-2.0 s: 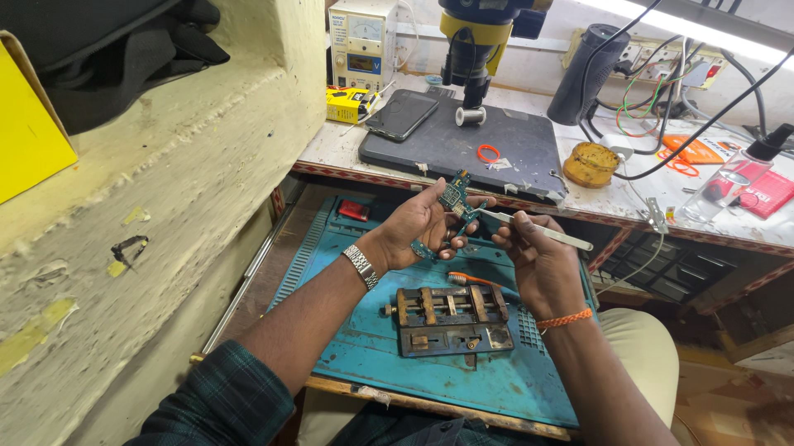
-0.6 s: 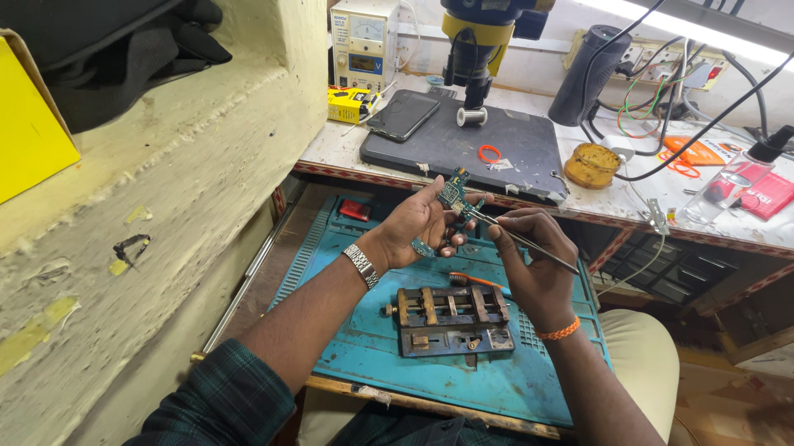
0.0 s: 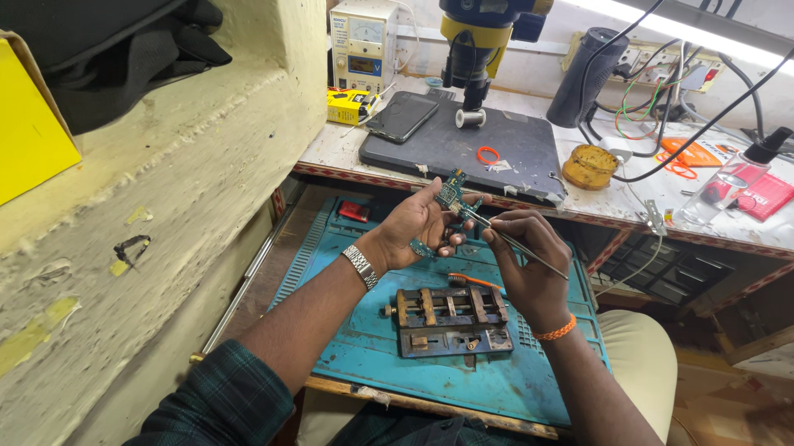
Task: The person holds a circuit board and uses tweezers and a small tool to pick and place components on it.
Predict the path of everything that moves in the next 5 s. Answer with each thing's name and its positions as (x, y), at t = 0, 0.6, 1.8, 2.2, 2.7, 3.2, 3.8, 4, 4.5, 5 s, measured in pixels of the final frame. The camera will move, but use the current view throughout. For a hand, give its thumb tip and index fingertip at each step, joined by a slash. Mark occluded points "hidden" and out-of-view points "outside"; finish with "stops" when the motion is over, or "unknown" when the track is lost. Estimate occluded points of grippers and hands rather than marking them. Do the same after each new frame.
metal tweezers: (516, 244) (526, 234) (541, 224) (526, 235) (532, 232) (528, 229) (524, 229) (524, 230) (523, 230) (536, 224)
left hand: (436, 176)/(485, 198) (439, 178)/(486, 202) (439, 178)/(485, 200) (440, 179)/(486, 203) (444, 181)/(490, 207) (449, 182)/(495, 211) (447, 180)/(497, 208) (448, 180)/(496, 211) (445, 180)/(495, 211) (442, 180)/(489, 204)
right hand: (485, 231)/(496, 227) (501, 226)/(503, 223) (530, 213)/(529, 215) (498, 229)/(505, 221) (505, 222)/(509, 223) (526, 218)/(522, 222) (524, 223)/(521, 222) (525, 223)/(522, 222) (525, 222)/(522, 221) (526, 215)/(522, 214)

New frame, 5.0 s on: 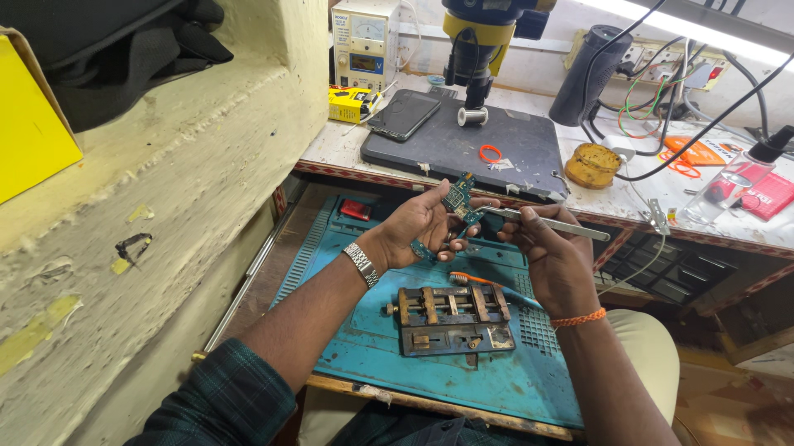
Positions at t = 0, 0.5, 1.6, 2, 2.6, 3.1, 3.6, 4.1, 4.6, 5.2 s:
metal tweezers: (541, 222) (540, 223) (530, 228) (529, 229) (525, 229) (575, 216) (580, 215) (571, 217) (546, 227) (533, 233)
left hand: (446, 177)/(493, 201) (445, 176)/(494, 202) (447, 179)/(496, 209) (448, 177)/(496, 209) (451, 179)/(499, 212) (449, 178)/(497, 213) (449, 179)/(497, 214) (449, 180)/(496, 213) (448, 181)/(484, 216) (448, 179)/(492, 211)
right hand: (530, 212)/(527, 212) (515, 226)/(516, 215) (525, 218)/(524, 223) (523, 218)/(525, 224) (523, 221)/(515, 222) (565, 205)/(565, 206) (554, 203)/(562, 199) (543, 202)/(554, 198) (516, 223)/(519, 215) (503, 234)/(502, 225)

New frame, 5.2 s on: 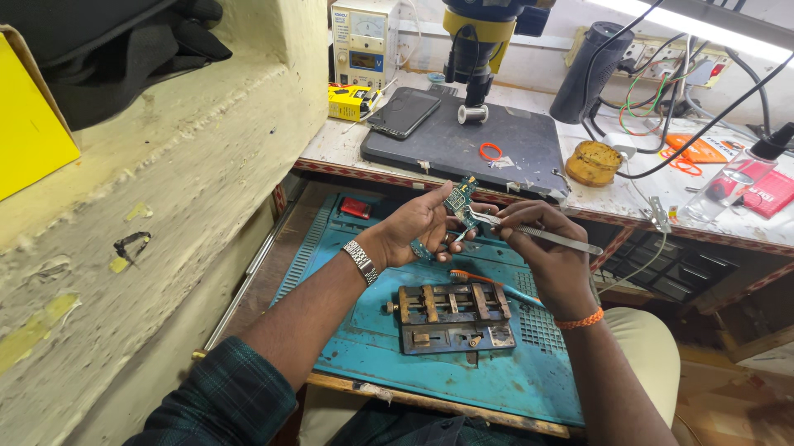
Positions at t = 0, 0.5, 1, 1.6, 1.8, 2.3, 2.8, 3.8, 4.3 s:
right hand: (504, 233)/(504, 224) (504, 241)/(499, 236) (512, 232)/(509, 230) (522, 225)/(519, 221) (520, 225)/(516, 220) (520, 225)/(516, 218) (519, 225)/(514, 219) (524, 222)/(517, 214) (524, 221)/(519, 210)

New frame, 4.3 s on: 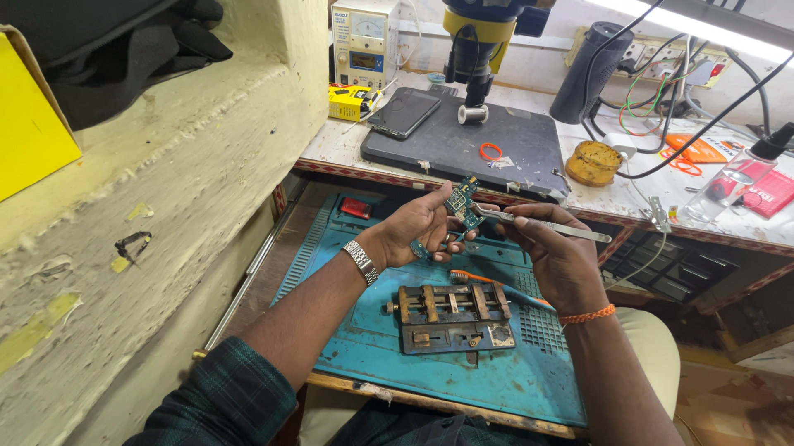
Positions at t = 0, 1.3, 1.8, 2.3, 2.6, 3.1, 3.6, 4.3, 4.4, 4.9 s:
green circuit board: (462, 206) (463, 210) (465, 213) (467, 214) (468, 217) (469, 225) stops
left hand: (447, 179)/(485, 212) (451, 181)/(476, 223) (456, 187)/(480, 227) (458, 187)/(487, 228) (460, 191)/(494, 229) (465, 197)/(496, 235) (464, 199)/(493, 237) (463, 202)/(485, 241) stops
right hand: (524, 221)/(519, 210) (508, 227)/(506, 215) (509, 233)/(517, 213) (528, 211)/(539, 206) (530, 206)/(534, 207) (524, 210)/(532, 210) (521, 213)/(526, 212) (515, 213)/(522, 214) (512, 214)/(521, 214) (506, 218)/(516, 219)

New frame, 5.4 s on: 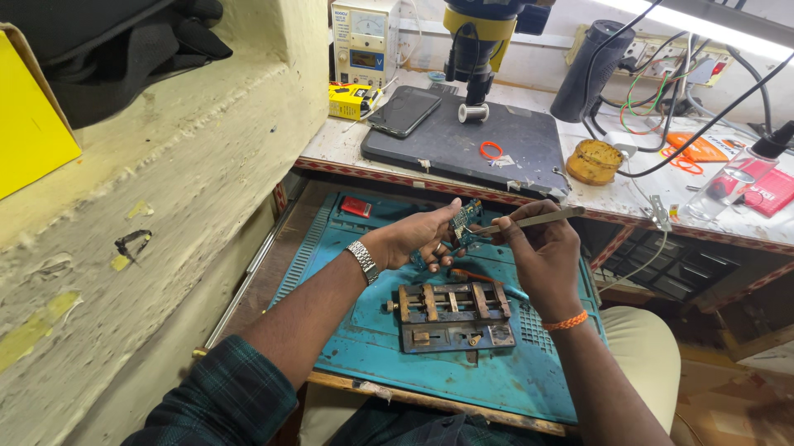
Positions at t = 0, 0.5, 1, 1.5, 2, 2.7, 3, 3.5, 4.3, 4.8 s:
metal tweezers: (527, 222) (537, 218) (543, 216) (539, 217) (526, 222) (534, 220) (533, 220) (535, 217) (526, 223) (521, 226)
right hand: (502, 220)/(510, 219) (526, 213)/(530, 211) (528, 209)/(532, 210) (515, 213)/(524, 213) (498, 222)/(506, 220) (519, 215)/(523, 213) (523, 213)/(525, 212) (515, 214)/(518, 211) (496, 222)/(502, 220) (494, 224)/(500, 218)

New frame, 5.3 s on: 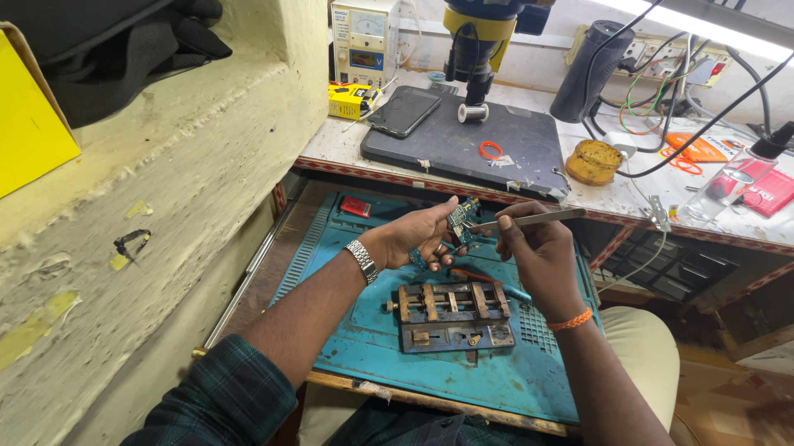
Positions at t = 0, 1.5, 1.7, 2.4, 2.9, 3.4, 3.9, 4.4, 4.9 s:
metal tweezers: (527, 221) (512, 220) (515, 222) (517, 225) (516, 227) (513, 235) (515, 232) (529, 231) (518, 240)
left hand: (455, 195)/(480, 239) (452, 185)/(489, 228) (451, 186)/(485, 222) (453, 185)/(481, 219) (455, 188)/(483, 227) (454, 199)/(478, 238) (456, 202)/(478, 241) (459, 204)/(473, 249) (461, 208)/(480, 247)
right hand: (501, 219)/(498, 220) (506, 221)/(498, 203) (508, 225)/(501, 208) (508, 230)/(501, 213) (507, 235)/(493, 218) (504, 241)/(489, 227) (498, 234)/(490, 224) (499, 230)/(497, 228) (498, 233)/(498, 232)

